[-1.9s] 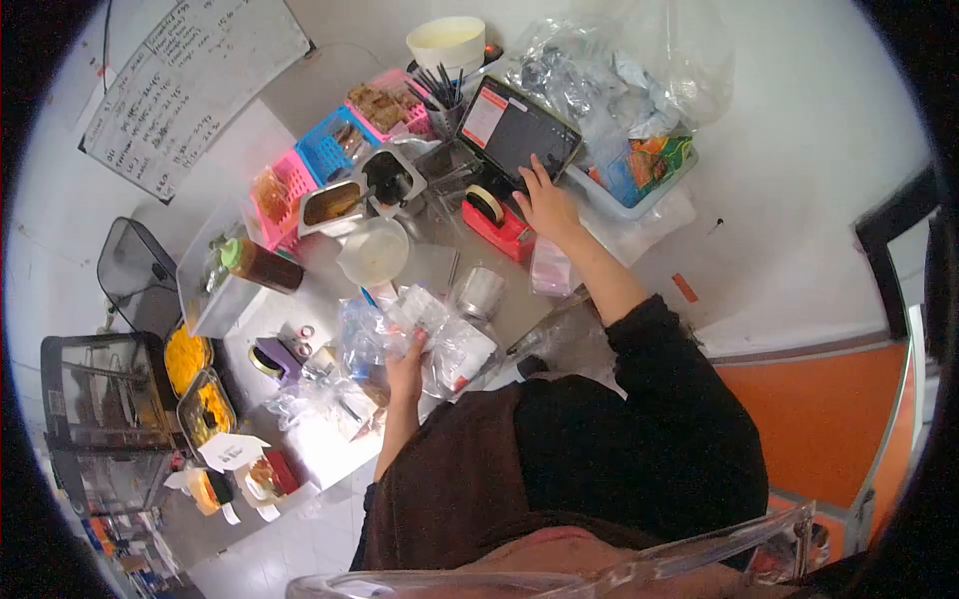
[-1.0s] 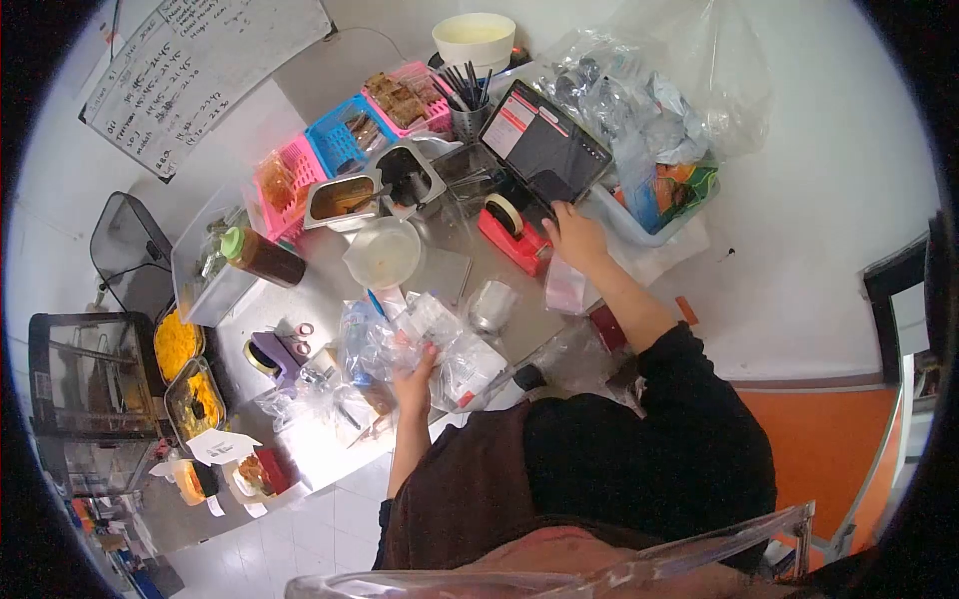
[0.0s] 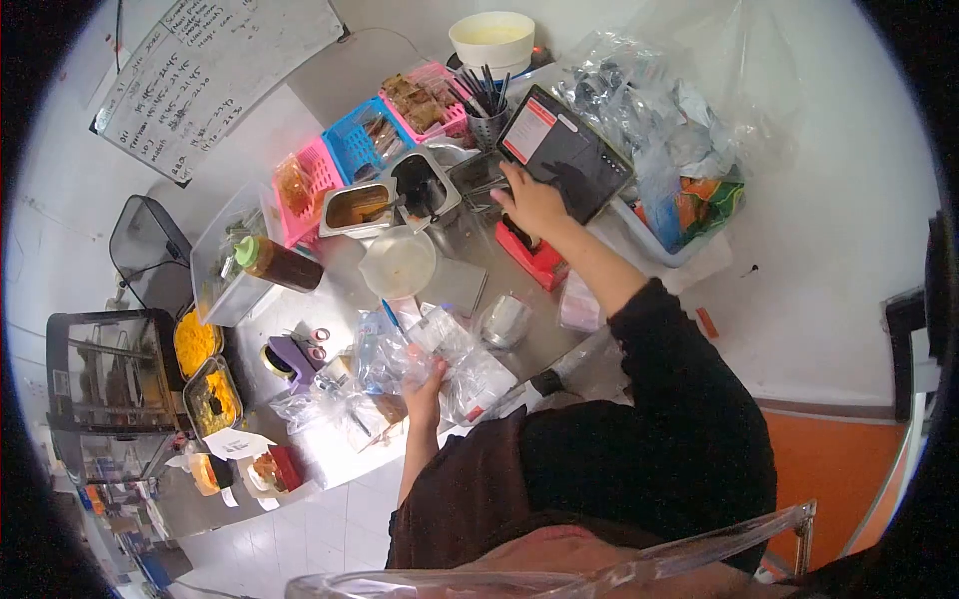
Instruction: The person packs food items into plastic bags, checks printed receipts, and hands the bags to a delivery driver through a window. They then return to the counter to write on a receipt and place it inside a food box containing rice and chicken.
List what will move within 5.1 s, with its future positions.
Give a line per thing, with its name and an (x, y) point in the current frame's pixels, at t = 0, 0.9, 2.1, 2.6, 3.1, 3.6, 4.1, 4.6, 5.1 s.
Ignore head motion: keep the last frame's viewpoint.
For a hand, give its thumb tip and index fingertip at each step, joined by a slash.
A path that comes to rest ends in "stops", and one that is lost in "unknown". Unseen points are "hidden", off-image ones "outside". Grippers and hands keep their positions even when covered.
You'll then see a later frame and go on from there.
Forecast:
left hand: (442, 364)/(433, 353) (437, 394)/(430, 378) (469, 413)/(457, 390) (372, 422)/(338, 410) (463, 420)/(444, 377) (458, 390)/(457, 358) (458, 382)/(454, 353) stops
right hand: (497, 192)/(508, 168) (559, 414)/(574, 392) (497, 370)/(479, 363) (496, 361)/(486, 352) (497, 378)/(491, 374) (484, 373)/(470, 342) stops

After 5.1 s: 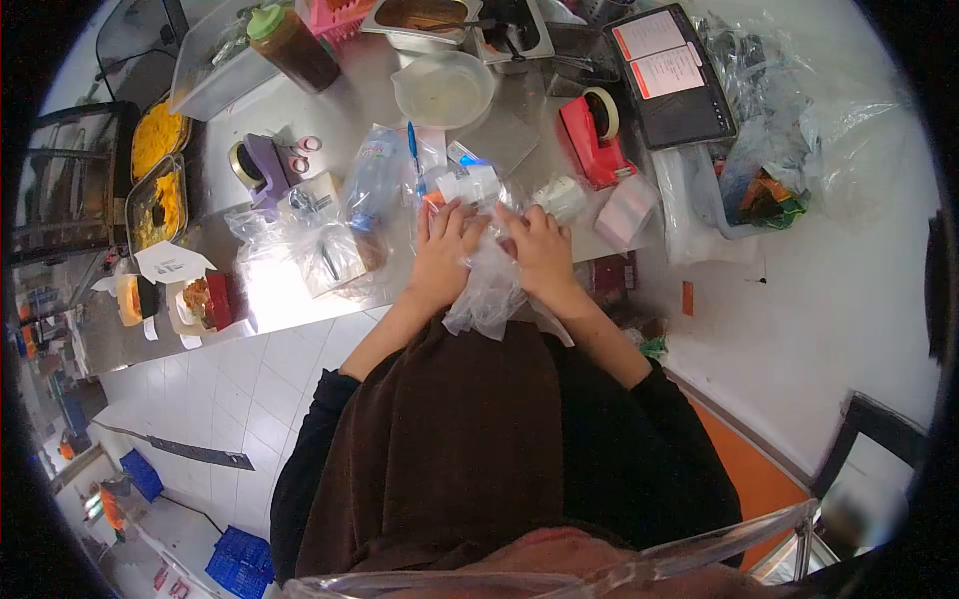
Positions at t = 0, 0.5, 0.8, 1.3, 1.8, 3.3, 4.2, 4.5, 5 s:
clear plastic bag with white and red food box: (479, 240) (471, 237) (464, 231) (482, 260) stops
left hand: (467, 247)/(484, 215) (474, 240)/(480, 208) (482, 207)/(483, 175) (511, 202)/(493, 139) (697, 339)/(697, 272) unknown
right hand: (511, 243)/(505, 206) (525, 249)/(528, 205) (600, 335)/(622, 314) outside outside (739, 538)/(743, 530) (752, 529)/(761, 518) (797, 517)/(802, 512) outside

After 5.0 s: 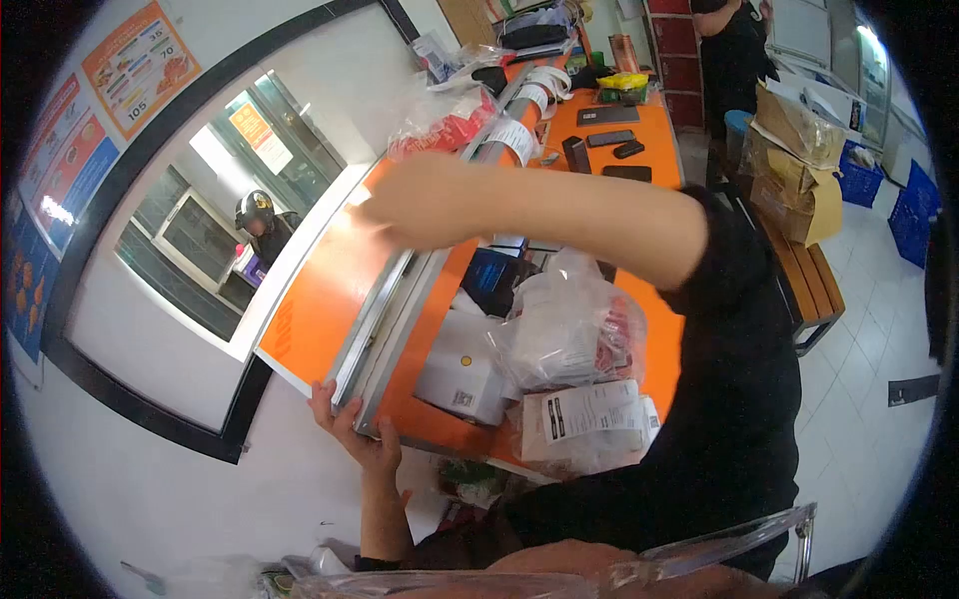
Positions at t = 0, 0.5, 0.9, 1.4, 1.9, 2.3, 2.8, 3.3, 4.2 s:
white printed receipt: (533, 99) (533, 99) (533, 99) (533, 99) (547, 90) (573, 84) (581, 74) (550, 105) (534, 106)
left hand: (387, 410)/(357, 398) (383, 416)/(356, 400) (374, 411)/(355, 406) (350, 412)/(346, 410) (347, 416)/(331, 417) (338, 433)/(322, 433) (347, 419)/(331, 416) (349, 418)/(330, 418) (358, 404)/(347, 403)
right hand: (387, 236)/(379, 221) (667, 385)/(664, 370) (676, 415)/(670, 392) (633, 179)/(627, 171) (537, 105)/(537, 91) (558, 97)/(544, 75) (571, 98)/(550, 61) (542, 110)/(517, 92) (521, 104)/(516, 98)

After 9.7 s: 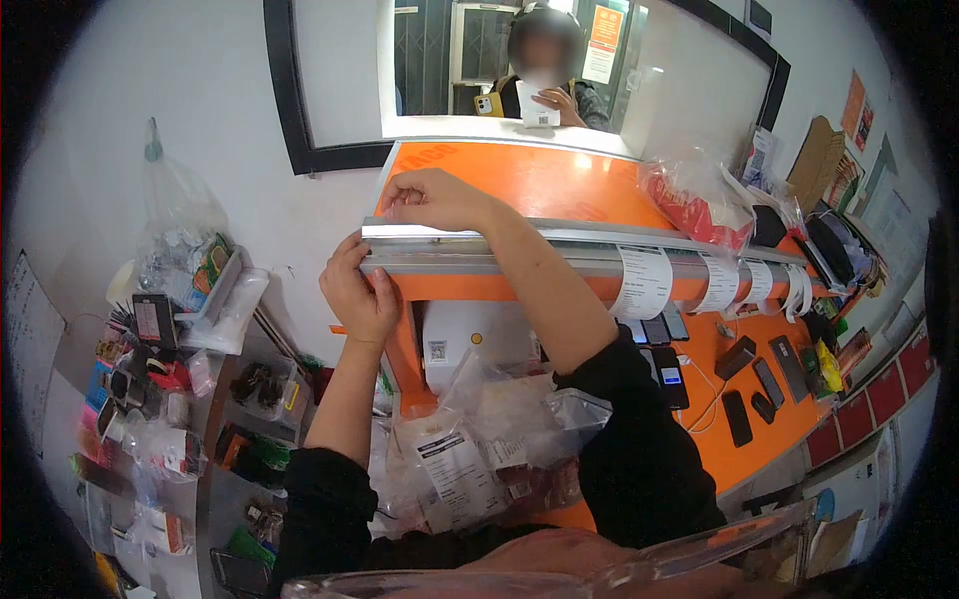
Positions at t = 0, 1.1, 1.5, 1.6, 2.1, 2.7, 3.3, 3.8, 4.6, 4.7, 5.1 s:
white printed order receipt: hidden hidden hidden hidden hidden hidden (549, 321) (571, 462) (525, 419) (519, 418) (563, 426)
bunch of white printed receipts: (539, 103) (539, 103) (539, 103) (539, 103) (539, 103) (549, 147) hidden hidden hidden hidden hidden
left hand: (380, 263)/(365, 247) (381, 263)/(366, 246) (380, 263)/(367, 245) (381, 265)/(367, 248) (382, 265)/(368, 246) (384, 266)/(367, 246) (409, 321)/(357, 242) (433, 453)/(435, 423) (306, 413)/(327, 389) (292, 411)/(319, 387) (246, 408)/(282, 370)
right hand: (389, 220)/(389, 212) (389, 220)/(389, 213) (397, 190)/(399, 188) (416, 157)/(419, 158) (526, 118)/(524, 125) (572, 123)/(587, 127) (499, 266)/(472, 213) (543, 396)/(490, 317) (581, 348)/(533, 283) (579, 349)/(528, 283) (559, 342)/(520, 332)

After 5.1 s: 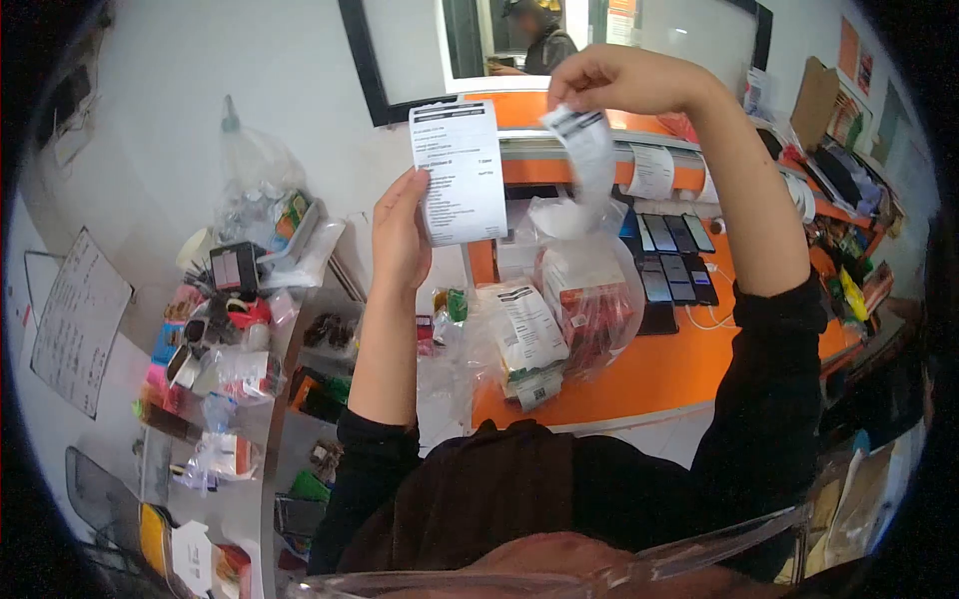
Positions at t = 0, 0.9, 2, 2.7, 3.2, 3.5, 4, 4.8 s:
white printed order receipt: (586, 154) (575, 165) (581, 160) (631, 206) (588, 169) (599, 174) (596, 174) (590, 175)
bunch of white printed receipts: (458, 172) (347, 173) (452, 122) (517, 181) (437, 316) (394, 347) (525, 294) (378, 347)
left hand: (418, 173)/(437, 161) (382, 177)/(401, 161) (477, 192)/(476, 173) (532, 213)/(531, 192) (442, 323)/(442, 315) (413, 363)/(413, 357) (509, 304)/(493, 284) (378, 363)/(356, 352)
right hand: (573, 107)/(558, 109) (448, 134)/(464, 126) (499, 104)/(501, 77) (588, 146)/(581, 131) (581, 168)/(584, 146) (583, 157)/(594, 145) (581, 153)/(560, 125) (458, 118)/(458, 116)

